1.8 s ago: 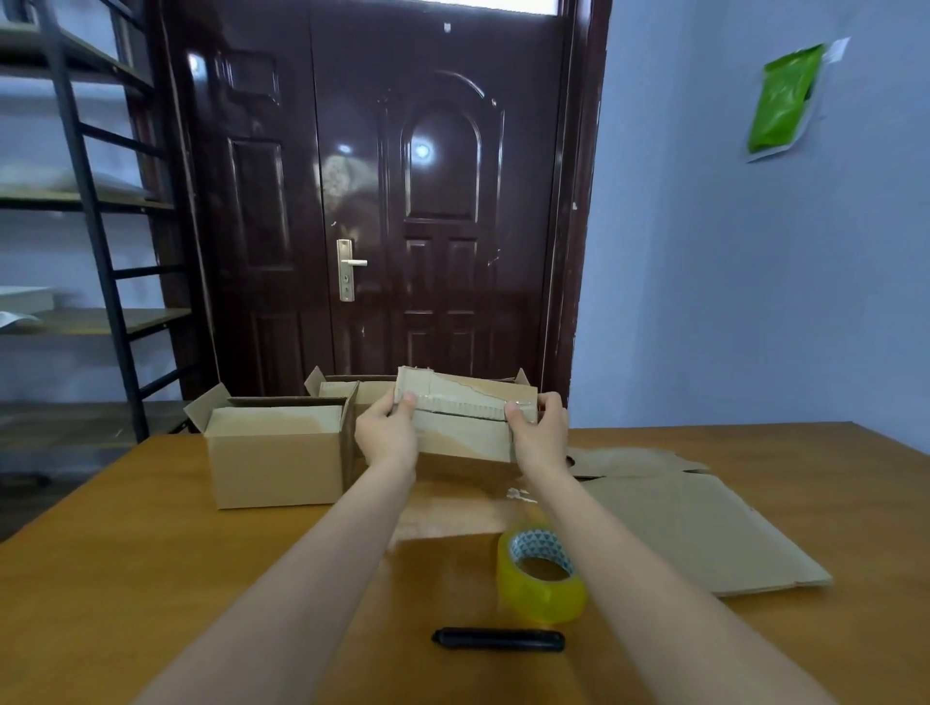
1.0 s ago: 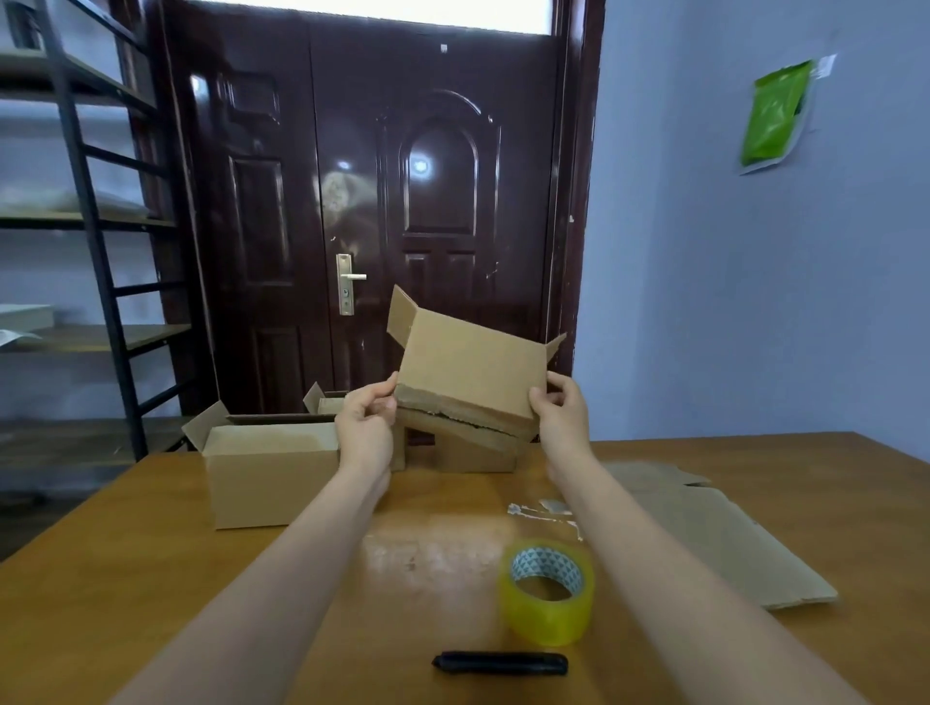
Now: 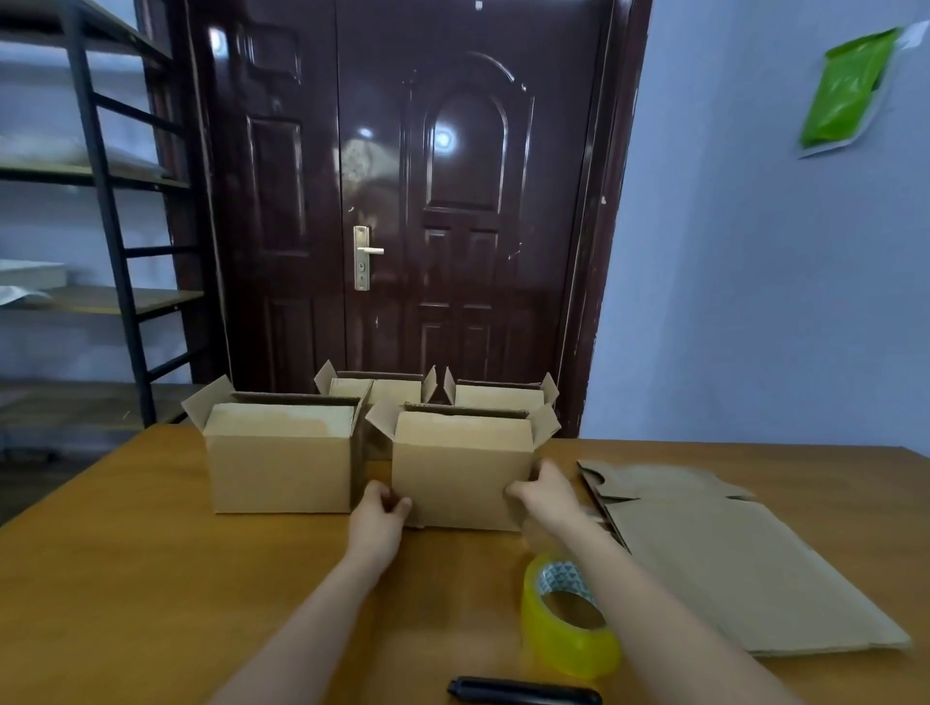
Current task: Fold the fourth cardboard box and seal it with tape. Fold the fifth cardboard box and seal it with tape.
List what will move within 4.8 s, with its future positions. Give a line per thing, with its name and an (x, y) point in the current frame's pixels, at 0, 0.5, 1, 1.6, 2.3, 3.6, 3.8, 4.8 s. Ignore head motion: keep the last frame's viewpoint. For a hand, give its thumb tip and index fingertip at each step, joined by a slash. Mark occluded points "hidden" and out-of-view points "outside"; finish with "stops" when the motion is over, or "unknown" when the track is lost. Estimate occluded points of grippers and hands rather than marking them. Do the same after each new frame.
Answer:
small cardboard box: (462, 465) (444, 461) (432, 459) (421, 457) (411, 450) (390, 464) stops
large cardboard box: (734, 560) (734, 560) (734, 560) (734, 560) (726, 557) (707, 530) (716, 472) (474, 390)
small cardboard box: (285, 454) (285, 454) (268, 451) (256, 451) (245, 452) stops
left hand: (405, 496)/(394, 492) (401, 486)/(375, 471) (394, 482)/(367, 470) (371, 496)/(357, 470) (477, 459)/(475, 424) (666, 494)/(640, 463) (666, 444)/(626, 396) (474, 307)/(505, 240)
right hand: (509, 485)/(524, 467) (485, 475)/(498, 463) (474, 479)/(484, 459) (473, 489)/(485, 463) (625, 486)/(626, 465) (839, 553)/(837, 560) (857, 505)/(856, 513) (557, 458)/(619, 403)

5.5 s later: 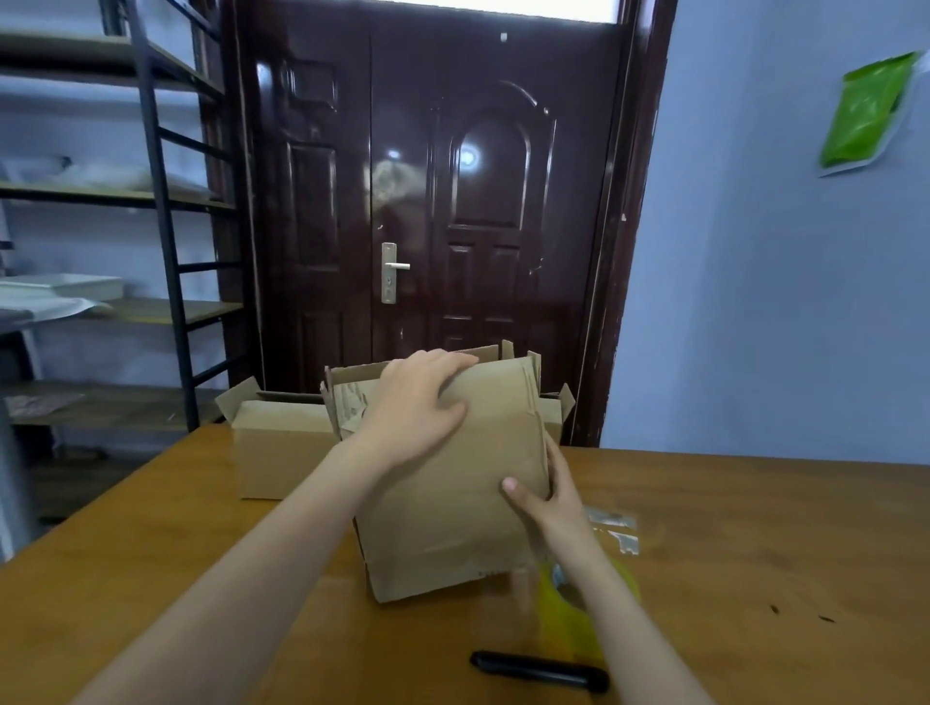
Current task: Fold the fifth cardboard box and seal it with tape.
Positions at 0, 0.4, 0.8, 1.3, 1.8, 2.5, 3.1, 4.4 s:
large cardboard box: (448, 477) (434, 478) (419, 482) (416, 481) (418, 474) (434, 460) (441, 449) (426, 446)
left hand: (463, 398)/(476, 357) (435, 389)/(447, 365) (435, 397)/(448, 373) (319, 387)/(327, 368) (313, 357)/(346, 424) (361, 373)/(386, 378) (354, 377)/(385, 355) (377, 376)/(401, 338)
right hand: (494, 480)/(535, 429) (490, 473)/(511, 441) (478, 462)/(506, 432) (503, 411)/(518, 374) (523, 382)/(499, 402) (497, 412)/(494, 408) (493, 428)/(497, 429) (484, 425)/(459, 405)

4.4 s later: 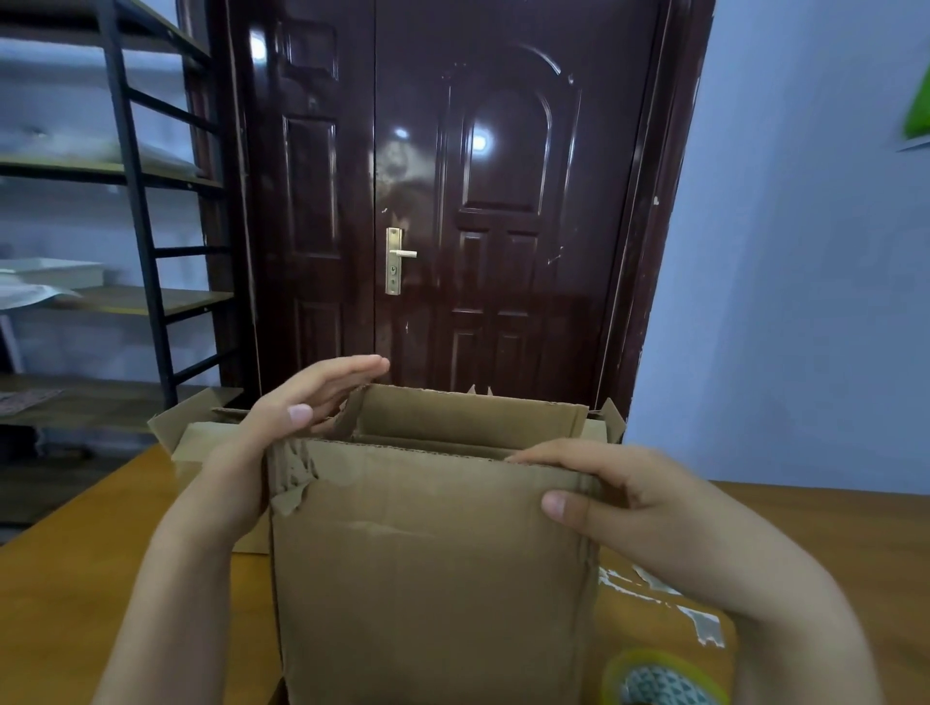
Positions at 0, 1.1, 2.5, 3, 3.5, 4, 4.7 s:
large cardboard box: (436, 552) (458, 567) (418, 666) (426, 693) (423, 680) (418, 683) (419, 690)
yellow tape roll: (664, 685) (664, 685) (664, 685) (664, 685) (647, 694) (652, 688) (673, 674)
left hand: (349, 427)/(398, 349) (372, 420)/(382, 408) (443, 570)/(421, 464) (443, 552)/(439, 464) (438, 536)/(433, 459) (414, 591)/(434, 460) (419, 600)/(435, 462)
right hand: (531, 497)/(491, 465) (556, 490)/(560, 487) (538, 493)/(499, 476) (548, 496)/(520, 465) outside outside (626, 650)/(665, 670)

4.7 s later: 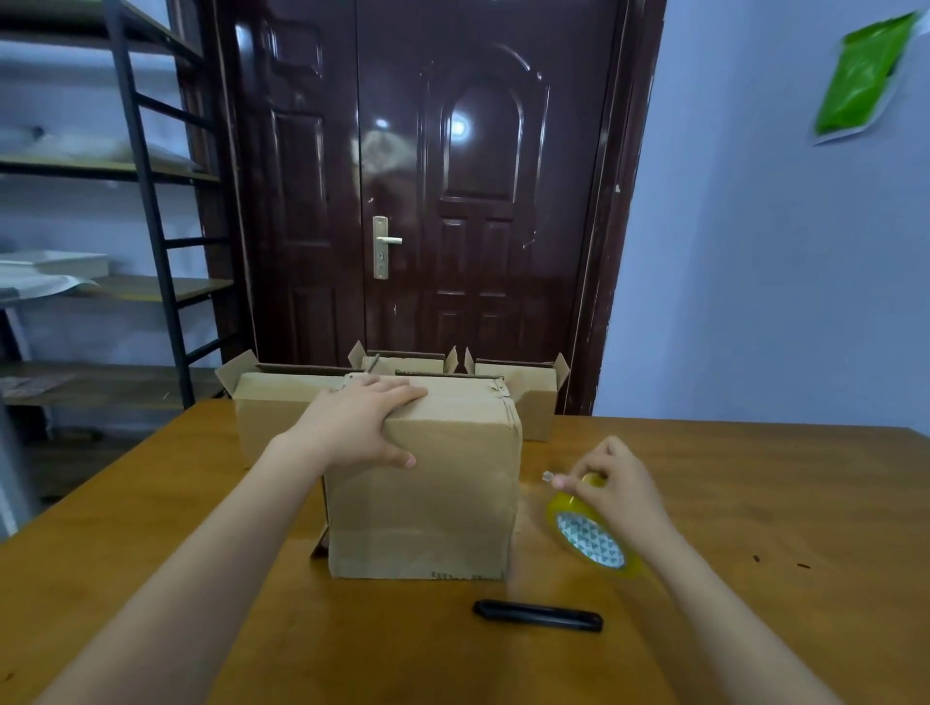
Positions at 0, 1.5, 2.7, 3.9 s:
yellow tape roll: (593, 529) (427, 372) (536, 309) (586, 391)
left hand: (420, 459)/(427, 382) (379, 343)/(370, 366) (388, 193)/(391, 191) (325, 319)/(339, 337)
right hand: (546, 484)/(568, 493) (418, 413)/(430, 363) (546, 221)/(519, 271) (533, 327)/(576, 342)

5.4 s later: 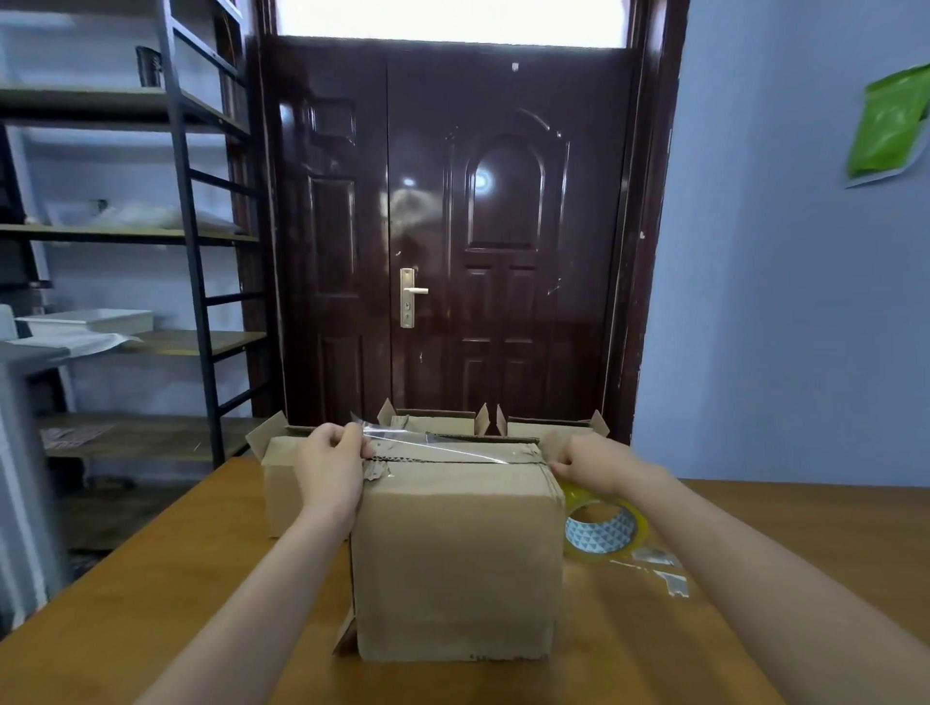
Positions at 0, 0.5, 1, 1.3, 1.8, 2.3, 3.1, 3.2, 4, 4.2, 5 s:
large cardboard box: (458, 551) (456, 551) (455, 551) (458, 553) (466, 554) (461, 558) (476, 563) (475, 565) (496, 571) (487, 571) (487, 589)
yellow tape roll: (600, 520) (604, 521) (601, 524) (600, 524) (607, 529) (605, 539) (605, 544) (609, 545) (637, 565) (607, 586) (630, 599)
left hand: (354, 430)/(367, 446) (353, 437)/(364, 459) (353, 458)/(356, 479) (359, 469)/(367, 485) (360, 469)/(384, 456) (426, 452)/(419, 435) (550, 500)/(547, 466) (555, 513)/(544, 469) (556, 520)/(545, 463) (551, 520)/(545, 463) (548, 514)/(548, 462)
right hand: (547, 460)/(572, 478) (549, 459)/(576, 478) (548, 461)/(577, 483) (547, 465)/(575, 485) (555, 465)/(573, 488) (560, 466)/(567, 487) (561, 472)/(570, 494) (566, 475)/(590, 508) (586, 507)/(626, 533) (587, 532)/(608, 542) outside/(582, 703)

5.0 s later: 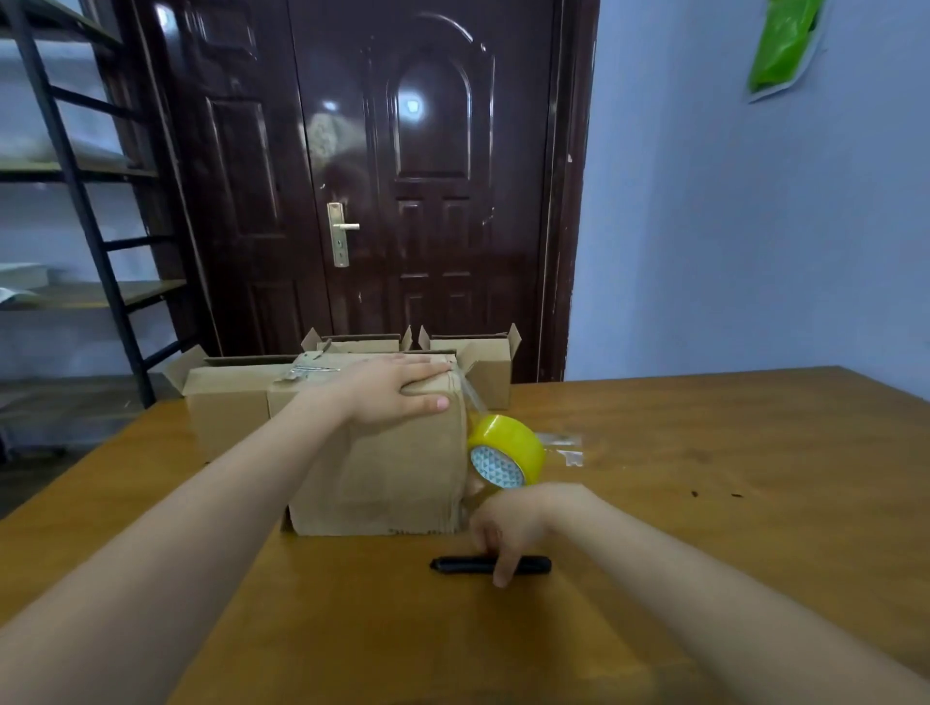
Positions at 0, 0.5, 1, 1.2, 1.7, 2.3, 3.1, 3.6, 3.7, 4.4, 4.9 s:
yellow tape roll: (504, 452) (504, 452) (504, 452) (504, 452) (504, 452) (504, 452) (498, 445) (497, 446) (513, 447) (511, 456) (529, 493)
black utility knife: (491, 564) (490, 442) (530, 406) (517, 409) (513, 412) (520, 479) (466, 568) stops
right hand: (495, 582)/(484, 546) (488, 457)/(477, 445) (527, 406)/(530, 430) (517, 407)/(525, 431) (513, 413)/(522, 436) (539, 485)/(534, 500) (494, 413)/(504, 429) (489, 405)/(476, 404) (513, 398)/(503, 399) (491, 435)/(498, 431) (522, 516)/(529, 501)

